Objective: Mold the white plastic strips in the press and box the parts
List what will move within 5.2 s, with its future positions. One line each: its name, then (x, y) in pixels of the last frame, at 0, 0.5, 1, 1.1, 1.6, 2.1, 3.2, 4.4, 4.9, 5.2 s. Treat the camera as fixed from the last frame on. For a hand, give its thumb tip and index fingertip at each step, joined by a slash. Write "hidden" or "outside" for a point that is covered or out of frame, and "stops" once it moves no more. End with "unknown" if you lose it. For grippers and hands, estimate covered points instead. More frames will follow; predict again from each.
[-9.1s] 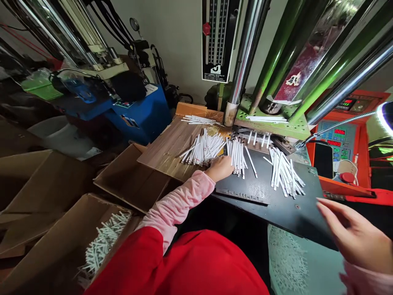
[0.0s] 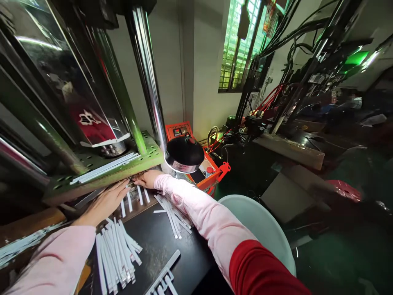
slotted metal holder bar: (130, 184) (130, 197) stops
slotted metal holder bar: (163, 274) (163, 274) (163, 274) (163, 274) (163, 274) (163, 274) outside hidden hidden hidden
right hand: (133, 185)/(131, 183) (199, 260)/(188, 227) (216, 260)/(199, 244) (220, 256)/(201, 247) (222, 252)/(204, 259) (220, 254)/(204, 250) outside outside unknown

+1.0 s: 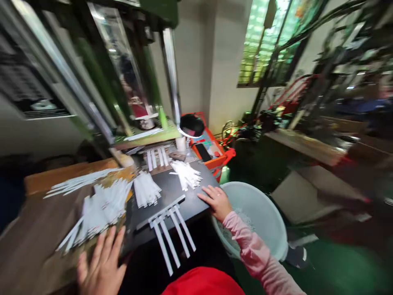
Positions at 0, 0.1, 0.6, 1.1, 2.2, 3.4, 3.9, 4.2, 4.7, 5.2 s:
slotted metal holder bar: (161, 212) (161, 212) (161, 212) (161, 212) (167, 218) hidden hidden hidden (170, 221) (163, 222)
set of four white strips: (174, 239) (174, 239) (174, 239) (174, 239) (174, 239) hidden hidden hidden hidden (122, 167)
left hand: (123, 255)/(126, 225) (123, 255)/(127, 227) (120, 264)/(125, 234) (118, 266)/(128, 232) (148, 228)/(150, 225) (179, 216)/(186, 212) unknown
right hand: (211, 208)/(199, 195) (214, 207)/(201, 197) (216, 205)/(201, 201) (214, 205)/(202, 197) (180, 217)/(174, 212) (179, 232)/(181, 227) unknown

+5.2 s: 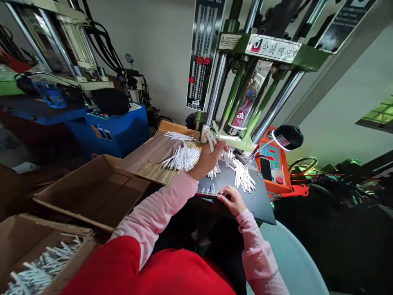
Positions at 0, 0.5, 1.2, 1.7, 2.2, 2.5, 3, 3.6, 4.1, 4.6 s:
slotted metal holder bar: (209, 195) (216, 199) (211, 196) (213, 192) (211, 181) (211, 181) (211, 181) (211, 181) (214, 189) (216, 198)
set of four white strips: (211, 139) (234, 177) hidden hidden hidden hidden hidden hidden hidden hidden
white plastic strip: hidden hidden hidden hidden hidden hidden (203, 180) (211, 176) (212, 179) (211, 179)
left hand: (222, 146)/(224, 157) (242, 167)/(237, 173) (203, 197)/(201, 191) (203, 194)/(199, 192) (211, 174)/(208, 173) (202, 173)/(201, 176) (205, 185)/(204, 180) (211, 187)/(212, 186) (208, 189)/(211, 192) (207, 182)/(208, 181)
right hand: (216, 197)/(217, 198) (252, 187)/(250, 183) (221, 199)/(219, 192) unknown

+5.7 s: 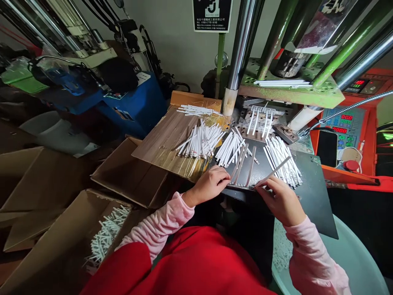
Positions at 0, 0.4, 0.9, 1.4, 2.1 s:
slotted metal holder bar: (262, 111) (262, 111) (262, 111) (265, 106) (248, 178)
slotted metal holder bar: (242, 187) (239, 188) (239, 179) (235, 175) (247, 159)
white plastic strip: (251, 122) (251, 122) (251, 122) (250, 116) (236, 208)
white plastic strip: (256, 123) (256, 123) (256, 123) (255, 118) (243, 208)
white plastic strip: (265, 125) (265, 125) (265, 125) (265, 122) (256, 209)
white plastic strip: (270, 126) (270, 126) (270, 126) (270, 124) (260, 213)
white plastic strip: (241, 164) (240, 167) (239, 180) (228, 160) (236, 138)
white plastic strip: (251, 166) (250, 171) (248, 184) (242, 165) (260, 146)
white plastic strip: (236, 166) (233, 166) (234, 177) (220, 156) (223, 132)
white plastic strip: (275, 170) (266, 175) (268, 192) (252, 169) (280, 148)
left hand: (228, 181)/(230, 184) (228, 188)/(227, 182) (222, 172)/(224, 172) (218, 169)/(220, 167) (229, 156)/(230, 152)

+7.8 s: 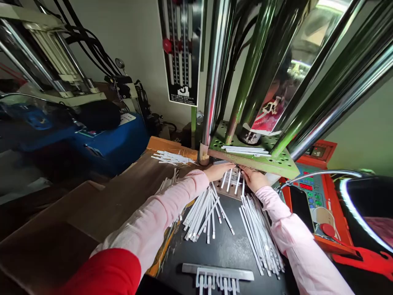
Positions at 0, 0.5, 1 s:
left hand: (223, 172)/(238, 169) (169, 263)/(185, 229) (148, 266)/(168, 236)
right hand: (241, 173)/(238, 167) (293, 288)/(288, 253) unknown

